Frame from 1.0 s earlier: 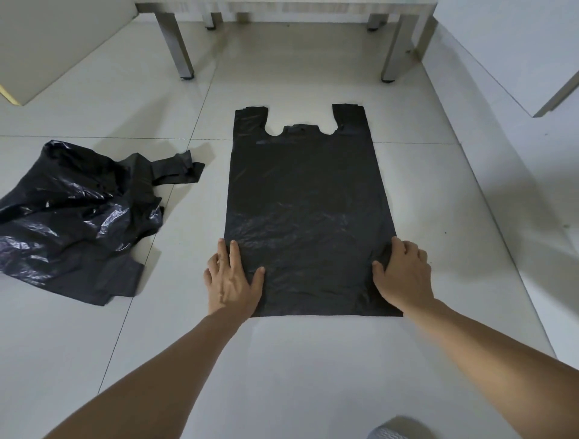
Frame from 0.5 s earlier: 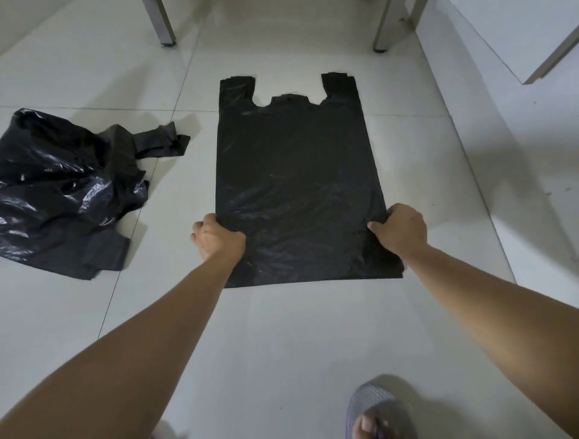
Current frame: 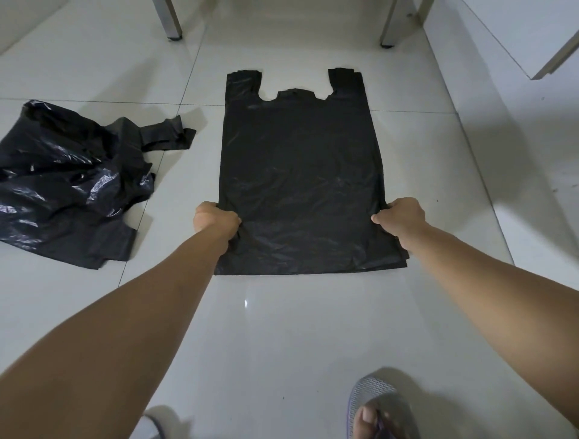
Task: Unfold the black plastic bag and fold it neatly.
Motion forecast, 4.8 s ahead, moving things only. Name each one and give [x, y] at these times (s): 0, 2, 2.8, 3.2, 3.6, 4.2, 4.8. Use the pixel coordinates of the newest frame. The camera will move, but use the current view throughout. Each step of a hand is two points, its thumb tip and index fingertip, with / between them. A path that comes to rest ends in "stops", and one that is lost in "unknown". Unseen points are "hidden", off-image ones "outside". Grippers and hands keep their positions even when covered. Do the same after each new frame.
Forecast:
flat black plastic bag: [303, 181] [267, 170] stops
glossy wrinkled black plastic bag: [71, 184] [42, 199] [34, 198] outside [103, 78] [203, 221] [203, 231]
left hand: [236, 221]/[228, 214] [17, 217]/[14, 228] outside outside [11, 99]/[20, 105] [124, 207]/[99, 216] [106, 256]/[97, 259]
right hand: [378, 219]/[382, 220] [113, 223]/[127, 208] [119, 227]/[123, 226] [68, 144]/[80, 155] outside/[158, 62] [235, 133]/[256, 136] [215, 158]/[225, 139]

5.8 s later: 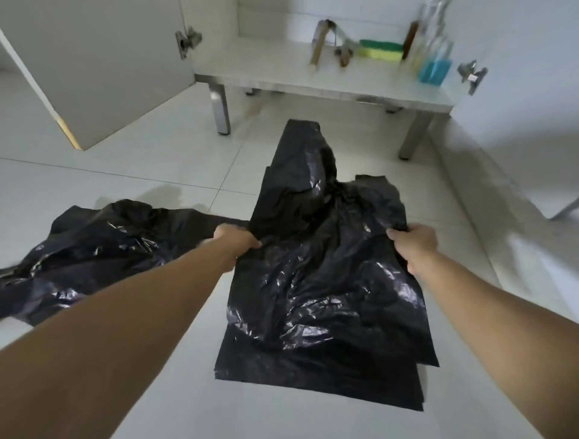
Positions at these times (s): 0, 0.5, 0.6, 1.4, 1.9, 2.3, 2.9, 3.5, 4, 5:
glossy wrinkled black plastic bag: [326, 258] [320, 281] [322, 279] stops
left hand: [265, 244]/[254, 239] [253, 253]/[247, 252] [261, 255]/[248, 256] [241, 299]/[238, 281] [236, 303]/[224, 278] [237, 296]/[226, 272] [314, 337]/[306, 303] [299, 344]/[289, 297] [284, 337]/[274, 294] [332, 334]/[332, 297]
right hand: [380, 230]/[386, 233] [391, 250]/[395, 247] [387, 252]/[401, 250] [397, 343]/[414, 300] [402, 345]/[421, 307] [400, 343]/[419, 308] [328, 341]/[336, 310] [351, 348]/[365, 317] [325, 340]/[337, 305] [357, 342]/[372, 312]

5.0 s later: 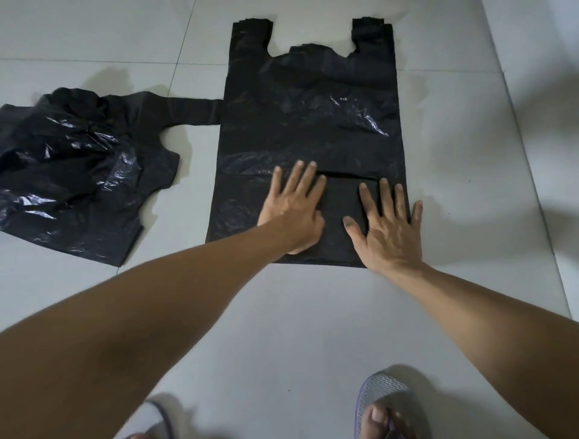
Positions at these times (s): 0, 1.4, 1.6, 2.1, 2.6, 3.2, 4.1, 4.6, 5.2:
left hand: [321, 211]/[321, 173] [308, 179]/[296, 145] [305, 178]/[284, 143] [301, 175]/[285, 143] [308, 136]/[307, 111] [271, 112]/[257, 84] [271, 112]/[258, 83] [274, 115]/[260, 84] [258, 59]/[236, 39]
right hand: [349, 216]/[367, 186] [338, 146]/[341, 134] [307, 156]/[306, 126] [352, 136]/[368, 109] [322, 139]/[329, 113] [300, 123]/[308, 95] [318, 80]/[327, 61] [307, 95]/[316, 73] [306, 94]/[316, 71]

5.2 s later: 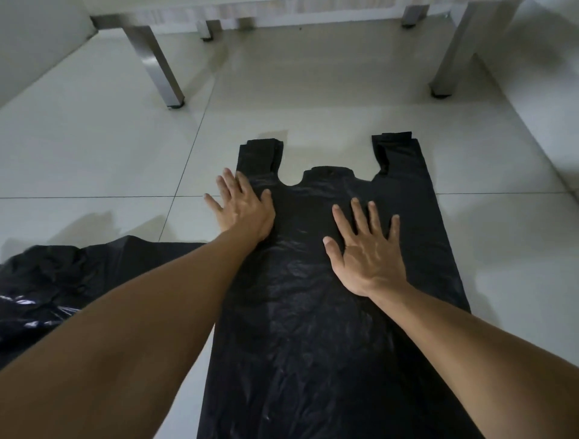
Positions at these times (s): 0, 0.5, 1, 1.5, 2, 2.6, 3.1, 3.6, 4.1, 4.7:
glossy wrinkled black plastic bag: [50, 290] [50, 290] [50, 290] [50, 290] [50, 290] [50, 290] [50, 290] [131, 299] [138, 307] [131, 338]
left hand: [267, 193]/[241, 171] [315, 219]/[292, 189] [320, 220]/[292, 189] [310, 219]/[292, 190] [280, 201]/[255, 176] [295, 267]/[279, 232] [239, 298]/[228, 266] outside outside outside
right hand: [328, 235]/[337, 203] [351, 213]/[365, 187] [378, 170]/[396, 149] [340, 217]/[356, 187] [337, 218]/[355, 186] [338, 219]/[355, 188] [279, 259]/[290, 211] [106, 352]/[127, 299] [86, 365]/[86, 339] outside

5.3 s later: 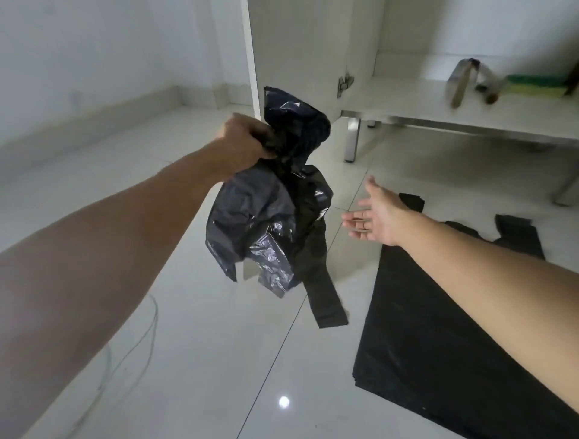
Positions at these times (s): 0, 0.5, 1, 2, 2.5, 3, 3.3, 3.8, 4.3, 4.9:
glossy wrinkled black plastic bag: [271, 204] [327, 249] [307, 290] [472, 237] [466, 288] [475, 299] [479, 303] [480, 309] [483, 327] [481, 327]
left hand: [273, 159]/[281, 144] [284, 280]/[304, 293] [247, 307]/[275, 261] [402, 261]/[383, 258] [402, 288]/[390, 282] [401, 320]/[386, 309] [399, 329]/[386, 324] [378, 351]/[376, 346] [365, 362]/[364, 343] [358, 370]/[360, 356]
right hand: [366, 179]/[354, 206] [375, 228]/[373, 238] [356, 279]/[364, 280] [565, 232]/[550, 228] [549, 337]/[572, 327] [549, 382]/[578, 363] [573, 406]/outside outside outside outside

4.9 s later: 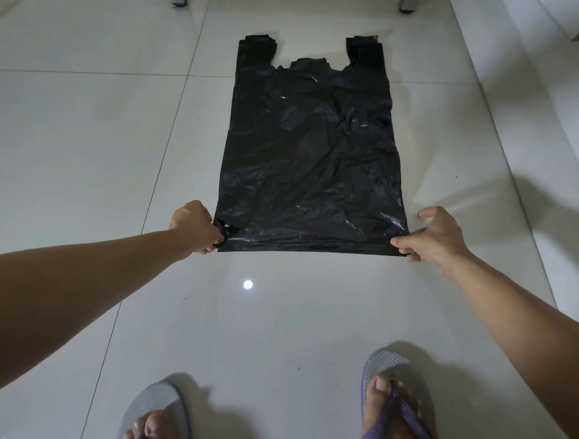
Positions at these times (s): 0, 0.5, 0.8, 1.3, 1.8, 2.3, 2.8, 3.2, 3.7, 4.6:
left hand: [216, 238]/[210, 225] [225, 226]/[209, 203] [292, 189]/[292, 165] [292, 205]/[282, 176] [258, 194]/[247, 167] [298, 202]/[288, 171] [272, 196]/[260, 165] [304, 173]/[304, 147] [287, 174]/[264, 144] [281, 132]/[262, 109]
right hand: [392, 244]/[418, 217] [395, 244]/[422, 214] [360, 201]/[361, 178] [323, 210]/[331, 183] [358, 203]/[372, 179] [331, 199]/[336, 174] [361, 199]/[376, 175] [327, 170]/[329, 144] [360, 166]/[376, 143] [347, 126]/[366, 105]

